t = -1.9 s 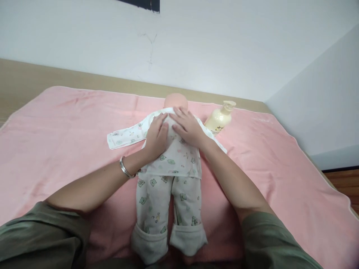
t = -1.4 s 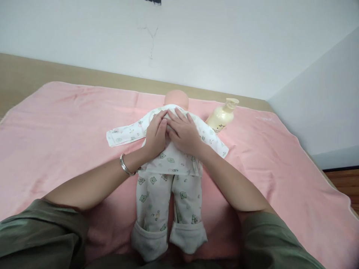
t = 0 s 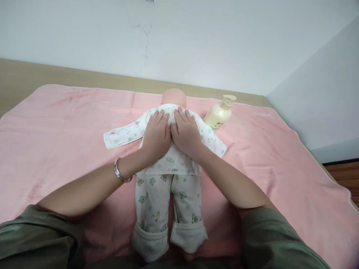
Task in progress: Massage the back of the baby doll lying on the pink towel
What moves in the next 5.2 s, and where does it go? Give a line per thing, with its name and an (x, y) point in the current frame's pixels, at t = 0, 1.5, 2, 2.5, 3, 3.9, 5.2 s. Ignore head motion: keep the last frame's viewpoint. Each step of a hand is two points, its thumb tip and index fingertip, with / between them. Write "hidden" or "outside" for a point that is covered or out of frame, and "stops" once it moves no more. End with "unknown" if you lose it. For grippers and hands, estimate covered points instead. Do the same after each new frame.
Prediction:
left hand: (169, 125)/(171, 114) (167, 118)/(167, 109) (171, 128)/(171, 114) (165, 123)/(167, 110) (166, 123)/(165, 111) (171, 126)/(170, 116) (173, 129)/(173, 117)
right hand: (174, 122)/(175, 109) (168, 129)/(170, 114) (174, 119)/(176, 106) (171, 126)/(166, 113) (173, 123)/(169, 110) (175, 120)/(178, 106) (177, 119)/(176, 109)

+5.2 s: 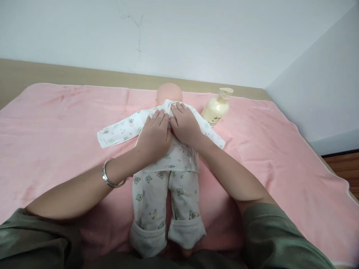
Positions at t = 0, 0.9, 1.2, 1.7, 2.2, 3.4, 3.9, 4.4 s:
left hand: (169, 125)/(169, 114) (162, 114)/(161, 105) (162, 115)/(161, 105) (162, 115)/(161, 105) (162, 115)/(165, 108) (163, 117)/(167, 118) (163, 120)/(168, 124) (162, 118)/(166, 125)
right hand: (173, 115)/(171, 105) (168, 120)/(169, 105) (168, 120)/(169, 105) (167, 119)/(168, 105) (167, 119)/(168, 105) (167, 123)/(168, 110) (169, 117)/(172, 104) (168, 122)/(166, 113)

